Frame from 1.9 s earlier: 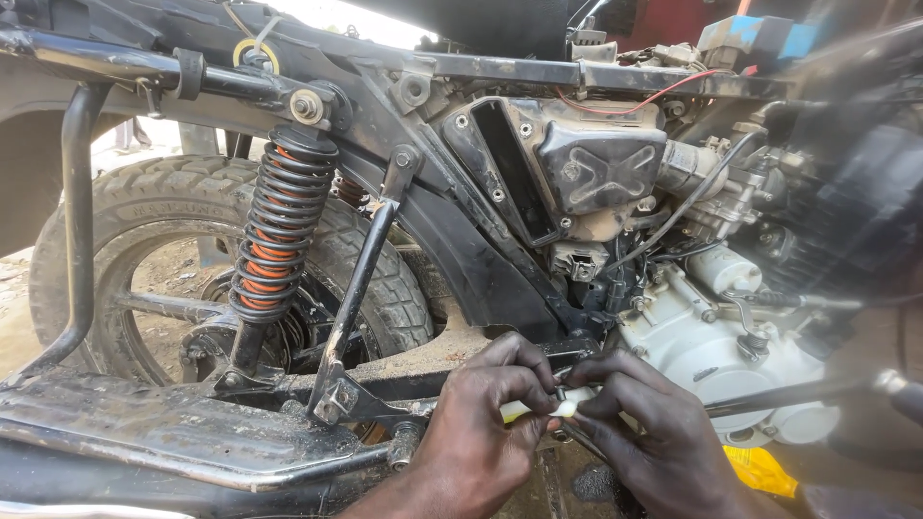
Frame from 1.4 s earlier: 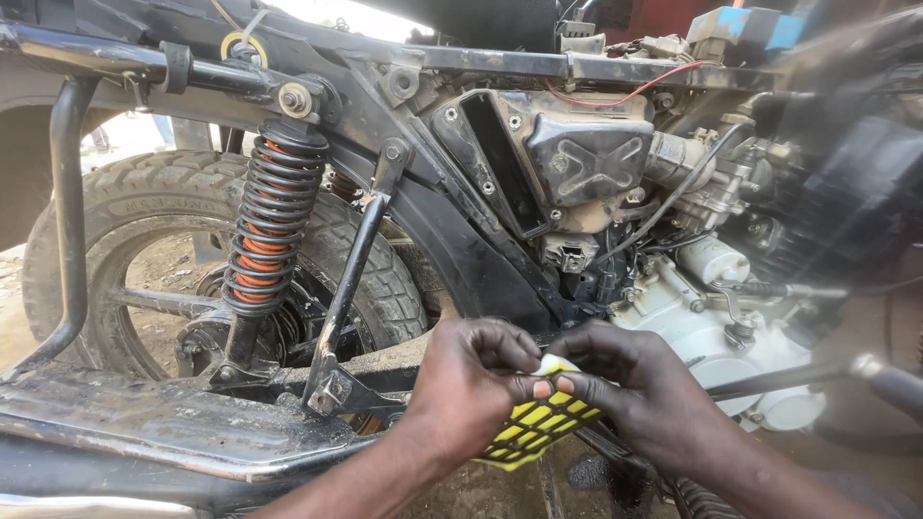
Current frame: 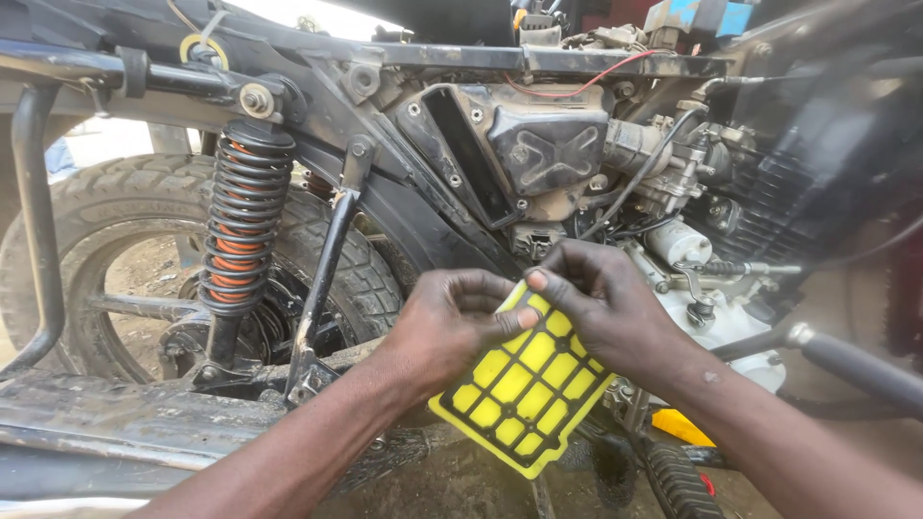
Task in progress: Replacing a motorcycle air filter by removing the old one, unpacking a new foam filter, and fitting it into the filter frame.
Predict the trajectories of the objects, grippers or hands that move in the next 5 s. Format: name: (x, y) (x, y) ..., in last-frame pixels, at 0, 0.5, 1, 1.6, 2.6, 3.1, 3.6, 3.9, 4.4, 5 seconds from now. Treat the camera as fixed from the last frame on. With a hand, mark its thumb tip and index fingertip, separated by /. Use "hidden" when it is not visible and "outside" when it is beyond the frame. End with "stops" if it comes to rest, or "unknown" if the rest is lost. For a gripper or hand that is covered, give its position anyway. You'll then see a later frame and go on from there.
yellow foam air filter in black grid frame: (528, 382) (522, 364) (527, 376) (509, 343) (519, 327) (530, 330) (542, 352) (550, 359) (532, 330) (534, 322)
left hand: (541, 326)/(529, 308) (516, 327)/(507, 309) (530, 361)/(515, 339) (506, 353)/(493, 319) (505, 338)/(492, 317) (499, 323)/(501, 305) (535, 336)/(516, 319) (542, 335)/(518, 327) (526, 318)/(506, 281) (510, 321)/(504, 298)
right hand: (529, 272)/(529, 292) (521, 301)/(520, 302) (518, 355)/(523, 329) (527, 336)/(548, 338) (551, 343)/(565, 322) (521, 328)/(517, 305) (517, 320)/(534, 314) (510, 321)/(541, 321) (534, 312)/(529, 271) (540, 305)/(557, 286)

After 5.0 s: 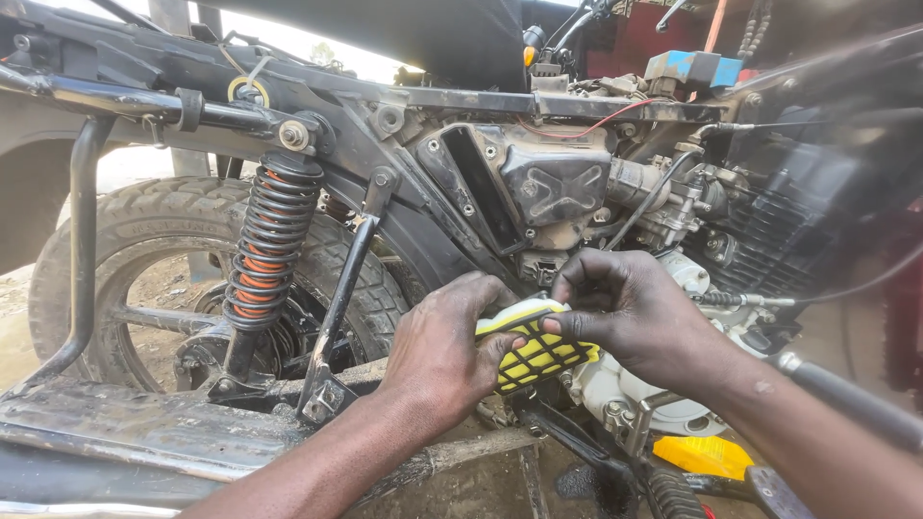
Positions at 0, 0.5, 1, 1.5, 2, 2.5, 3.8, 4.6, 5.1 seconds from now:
yellow foam air filter in black grid frame: (535, 345) (526, 354) (548, 359) (558, 390) (545, 418) (537, 320) (538, 357) (558, 357) (556, 359)
left hand: (513, 342)/(508, 321) (508, 350)/(507, 332) (537, 341)/(522, 330) (544, 323)/(528, 311) (531, 341)/(519, 343) (526, 254)/(525, 252) (523, 351)/(526, 337) (510, 341)/(500, 312) (530, 343)/(501, 350)
right hand: (541, 328)/(557, 311) (540, 340)/(559, 334) (538, 312)/(546, 319) (524, 297)/(525, 308) (510, 300)/(515, 334) (517, 211)/(510, 230) (534, 345)/(537, 311) (583, 325)/(587, 321) (574, 347)/(580, 338)

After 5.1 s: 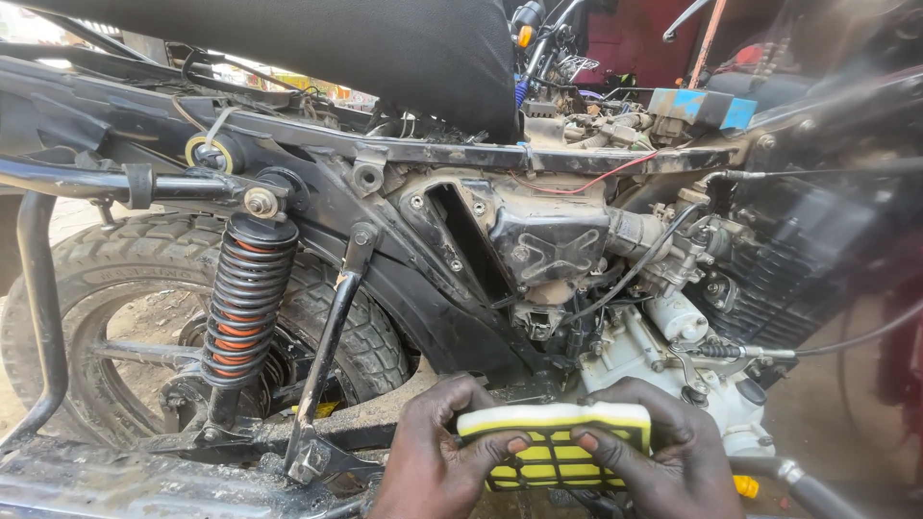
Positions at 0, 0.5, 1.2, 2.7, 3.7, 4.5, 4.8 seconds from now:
yellow foam air filter in black grid frame: (554, 447) (556, 452) (557, 477) (542, 422) (531, 439) (516, 442) (517, 445)
left hand: (527, 430)/(496, 435) (522, 422)/(494, 433) (545, 436)/(540, 415) (518, 421)/(501, 395) (539, 422)/(529, 381) (514, 427)/(504, 394) (523, 424)/(529, 407)
right hand: (574, 434)/(579, 419) (606, 389)/(598, 405) (574, 405)/(577, 424) (552, 397)/(544, 382) (550, 411)/(540, 394) (533, 437)/(558, 449) (532, 438)/(546, 445)

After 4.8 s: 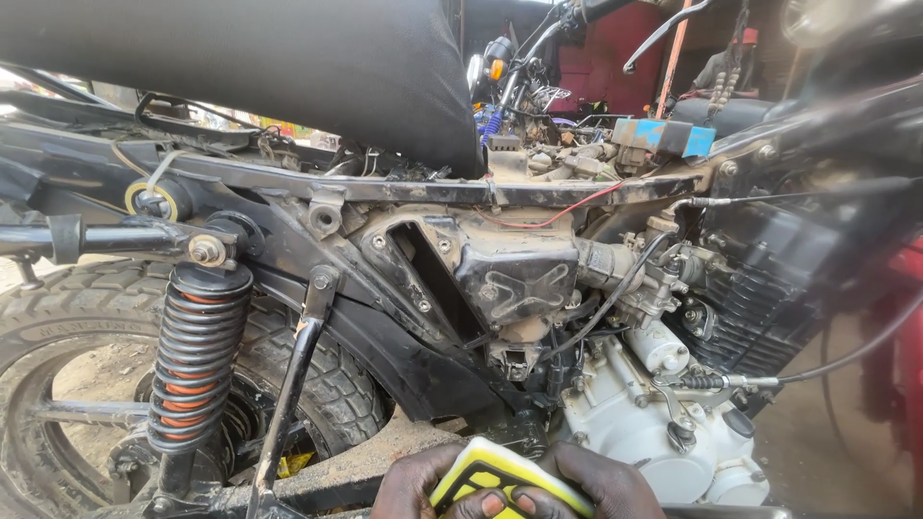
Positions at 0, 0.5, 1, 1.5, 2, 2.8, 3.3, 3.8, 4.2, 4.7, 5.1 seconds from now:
yellow foam air filter in black grid frame: (502, 500) (491, 482) (486, 476) (492, 474) (508, 477) (461, 484) (470, 491) (504, 514) (500, 516) (510, 463) (495, 439)
left hand: (506, 478)/(512, 455) (458, 448)/(463, 429) (438, 440)/(436, 420) (447, 453)/(453, 418) (517, 466)/(508, 440) (500, 500)/(507, 463) (506, 510)/(507, 482) (500, 491)/(504, 439) (489, 497)/(501, 478) (451, 427)/(453, 398) (434, 358)/(461, 388)
right hand: (517, 490)/(534, 496) (534, 467)/(526, 457) (544, 445)/(538, 433) (551, 447)/(557, 447) (527, 469)/(535, 427) (522, 496)/(533, 482) (515, 505)/(508, 468) (512, 485)/(516, 482) (508, 484)/(519, 485) (575, 433)/(584, 429) (568, 422)/(583, 420)

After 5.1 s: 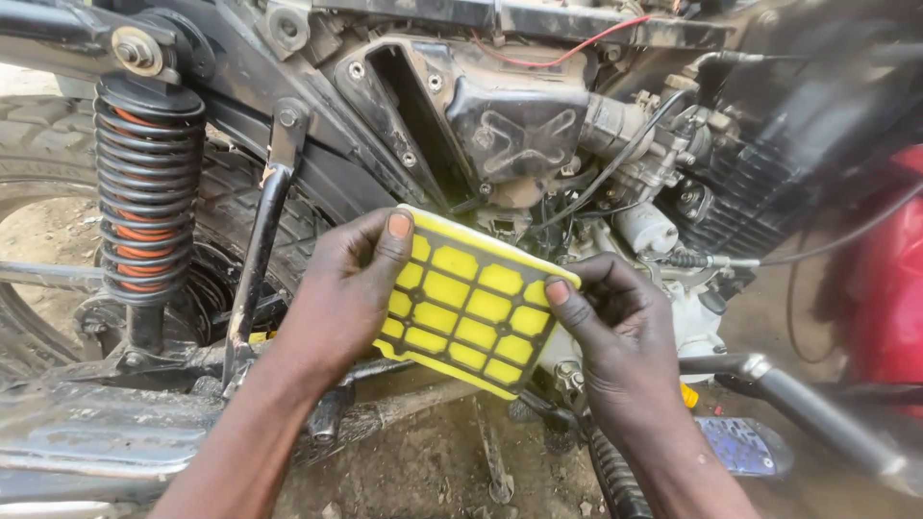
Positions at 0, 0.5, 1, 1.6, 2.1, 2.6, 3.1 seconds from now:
yellow foam air filter in black grid frame: (470, 303) (415, 252) (435, 269) (465, 265) (462, 290) (456, 302) (437, 334)
left hand: (409, 217)/(437, 252) (390, 138)/(400, 165) (428, 156)/(437, 189) (463, 156)/(446, 209) (435, 218)/(451, 226) (437, 205)/(429, 236) (428, 241)/(398, 246)
right hand: (546, 288)/(561, 288) (477, 256)/(497, 258) (473, 278)/(489, 309) (476, 270)/(490, 276) (481, 285)/(477, 281) (474, 295)/(473, 300) (462, 314)/(455, 309)

